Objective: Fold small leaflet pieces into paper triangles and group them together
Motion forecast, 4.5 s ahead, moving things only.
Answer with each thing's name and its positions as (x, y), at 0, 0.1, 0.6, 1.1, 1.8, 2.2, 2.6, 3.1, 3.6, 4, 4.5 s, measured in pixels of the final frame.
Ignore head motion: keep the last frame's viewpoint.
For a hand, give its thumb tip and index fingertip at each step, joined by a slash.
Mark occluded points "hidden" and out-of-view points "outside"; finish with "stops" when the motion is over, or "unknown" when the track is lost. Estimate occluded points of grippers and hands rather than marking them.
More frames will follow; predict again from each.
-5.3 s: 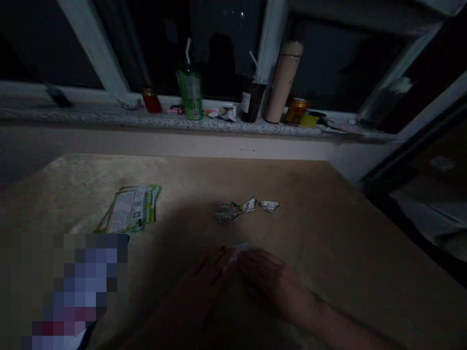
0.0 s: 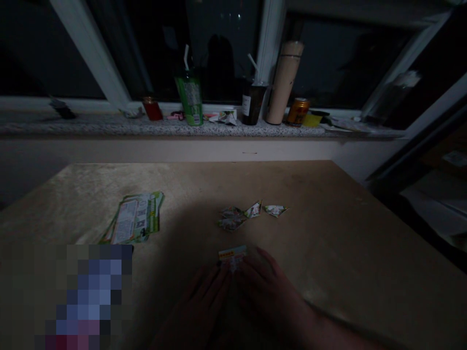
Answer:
small printed leaflet piece: (233, 260) (233, 259) (233, 260) (234, 267) (241, 266) (239, 264) (238, 264) (235, 262) stops
left hand: (225, 326)/(234, 279) (226, 326)/(234, 279) (224, 310)/(232, 276) (221, 287)/(233, 268) (221, 301)/(237, 277) (223, 320)/(237, 280) (221, 327)/(237, 281) (222, 329)/(242, 282) (233, 338)/(243, 282) (237, 345)/(244, 282) (232, 343)/(246, 281)
right hand: (237, 298)/(230, 277) (238, 302)/(228, 283) (242, 277)/(236, 265) (249, 265)/(238, 253) (252, 270)/(252, 276) (253, 290)/(252, 290) (253, 292)/(253, 288) (248, 263)/(256, 265) (246, 261)/(253, 261) (246, 257)/(253, 259) (247, 263)/(249, 262)

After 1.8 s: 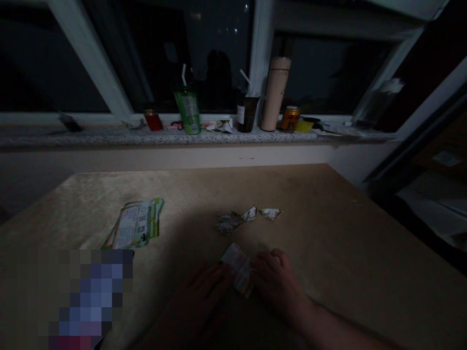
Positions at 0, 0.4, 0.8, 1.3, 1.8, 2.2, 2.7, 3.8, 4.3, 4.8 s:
left hand: (218, 303)/(234, 279) (221, 323)/(234, 282) (219, 330)/(234, 283) (220, 332)/(239, 284) (231, 340)/(240, 283) (234, 347)/(241, 284) (230, 346)/(243, 283) (234, 345)/(243, 282) stops
right hand: (248, 272)/(249, 278) (250, 291)/(249, 292) (250, 293)/(249, 289) (245, 265)/(253, 267) (244, 264)/(251, 263) (244, 260)/(250, 262) (244, 265)/(246, 264) (257, 281)/(251, 277) (262, 272)/(254, 274) (263, 274)/(255, 276)

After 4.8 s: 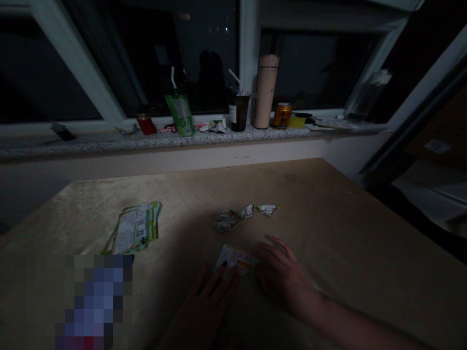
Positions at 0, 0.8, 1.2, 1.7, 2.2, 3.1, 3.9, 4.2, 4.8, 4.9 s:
small printed leaflet piece: (234, 260) (231, 261) (228, 261) (233, 262) (231, 262) (234, 262) (236, 268) (239, 272) (240, 270) (242, 269)
left hand: (236, 340)/(242, 279) (229, 329)/(236, 285) (233, 336)/(238, 286) (224, 320)/(237, 285) (230, 323)/(239, 286) (225, 282)/(237, 278) (225, 282)/(238, 273) (223, 277)/(233, 269) (218, 267)/(222, 252) (224, 283)/(237, 263)
right hand: (261, 270)/(253, 272) (250, 290)/(240, 280) (249, 296)/(239, 281) (256, 277)/(249, 278) (254, 279)/(246, 278) (251, 284)/(243, 277) (246, 281)/(242, 282) (252, 271)/(245, 274) (251, 265)/(241, 257) (251, 264)/(241, 259)

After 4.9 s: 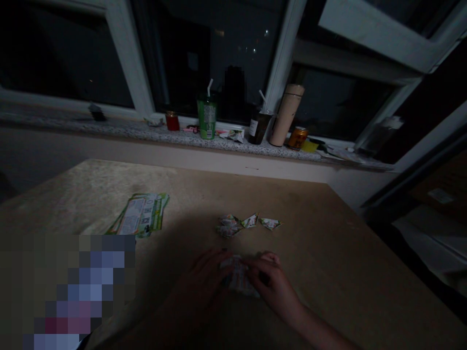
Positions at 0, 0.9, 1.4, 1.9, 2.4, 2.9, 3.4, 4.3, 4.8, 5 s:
small printed leaflet piece: (239, 275) (242, 270) (244, 271) (243, 271) (242, 276) (238, 279) (230, 279) stops
left hand: (220, 285)/(236, 268) (229, 324)/(247, 271) (226, 322)/(245, 271) (228, 321)/(247, 270) (223, 315)/(242, 270) (221, 313)/(240, 273) (217, 294)/(236, 259) (224, 276)/(239, 261) stops
right hand: (248, 273)/(239, 265) (248, 269)/(239, 261) (259, 260)/(248, 261) (248, 264)/(245, 266) (249, 271)/(240, 262) (243, 284)/(230, 271) (236, 286)/(227, 263) (231, 287)/(228, 263) stops

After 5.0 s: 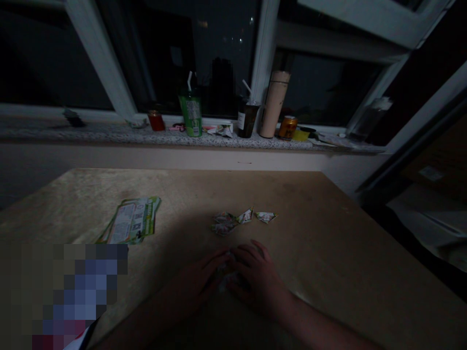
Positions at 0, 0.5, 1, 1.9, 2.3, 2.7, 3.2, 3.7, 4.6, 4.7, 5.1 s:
small printed leaflet piece: (227, 275) (228, 267) stops
left hand: (218, 277)/(233, 258) (215, 307)/(231, 272) (222, 325)/(231, 278) (220, 321)/(230, 279) (217, 320)/(230, 278) (219, 317)/(230, 279) (219, 315)/(231, 278) (218, 325)/(231, 278) (222, 342)/(232, 278) (224, 340)/(232, 278) (220, 331)/(233, 278)
right hand: (228, 286)/(225, 264) (228, 282)/(223, 265) (230, 295)/(225, 264) (232, 278)/(230, 257) (228, 295)/(231, 257) (233, 285)/(228, 270) (239, 295)/(230, 273) (237, 294)/(234, 287) (243, 289)/(246, 296) (243, 291)/(245, 297) (240, 293)/(235, 296)

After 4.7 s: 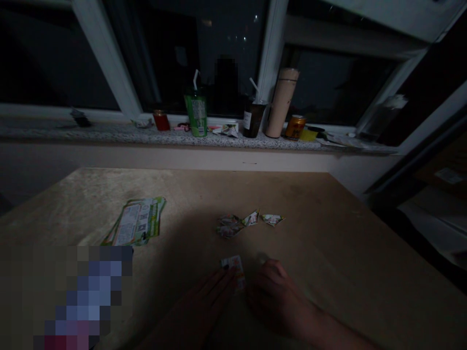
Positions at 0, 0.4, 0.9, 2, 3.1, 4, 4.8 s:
left hand: (230, 347)/(239, 283) (227, 336)/(240, 283) (226, 332)/(242, 286) outside/(243, 286) outside/(241, 286) (228, 346)/(240, 285) (223, 310)/(240, 273)
right hand: (250, 296)/(252, 302) (248, 299)/(242, 301) (247, 295)/(234, 280) (246, 295)/(235, 263) (250, 291)/(238, 275) (248, 307)/(244, 301) (248, 286)/(235, 272)

